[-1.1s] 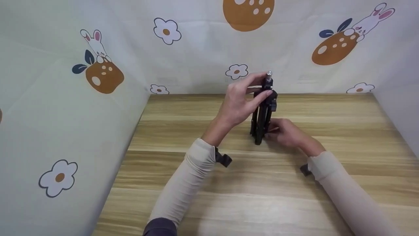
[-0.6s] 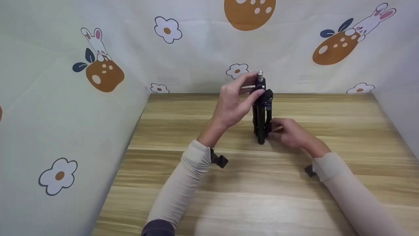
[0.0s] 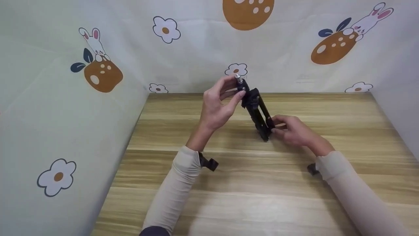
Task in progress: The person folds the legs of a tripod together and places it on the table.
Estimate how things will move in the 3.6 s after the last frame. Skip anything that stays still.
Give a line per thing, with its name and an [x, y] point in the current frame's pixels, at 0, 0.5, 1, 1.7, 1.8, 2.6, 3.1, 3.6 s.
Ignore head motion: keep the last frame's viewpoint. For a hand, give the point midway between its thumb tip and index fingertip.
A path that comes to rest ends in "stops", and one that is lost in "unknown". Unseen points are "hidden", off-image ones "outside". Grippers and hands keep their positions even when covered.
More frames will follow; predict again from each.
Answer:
black folding tripod: [255, 109] [250, 111] [249, 114] [248, 116] [249, 117] [251, 126] [250, 128] hidden
left hand: [239, 87] [225, 94] [216, 100] [213, 107] [213, 109] [216, 127] [216, 131] unknown
right hand: [267, 130] [272, 128] [275, 127] [279, 124] stops

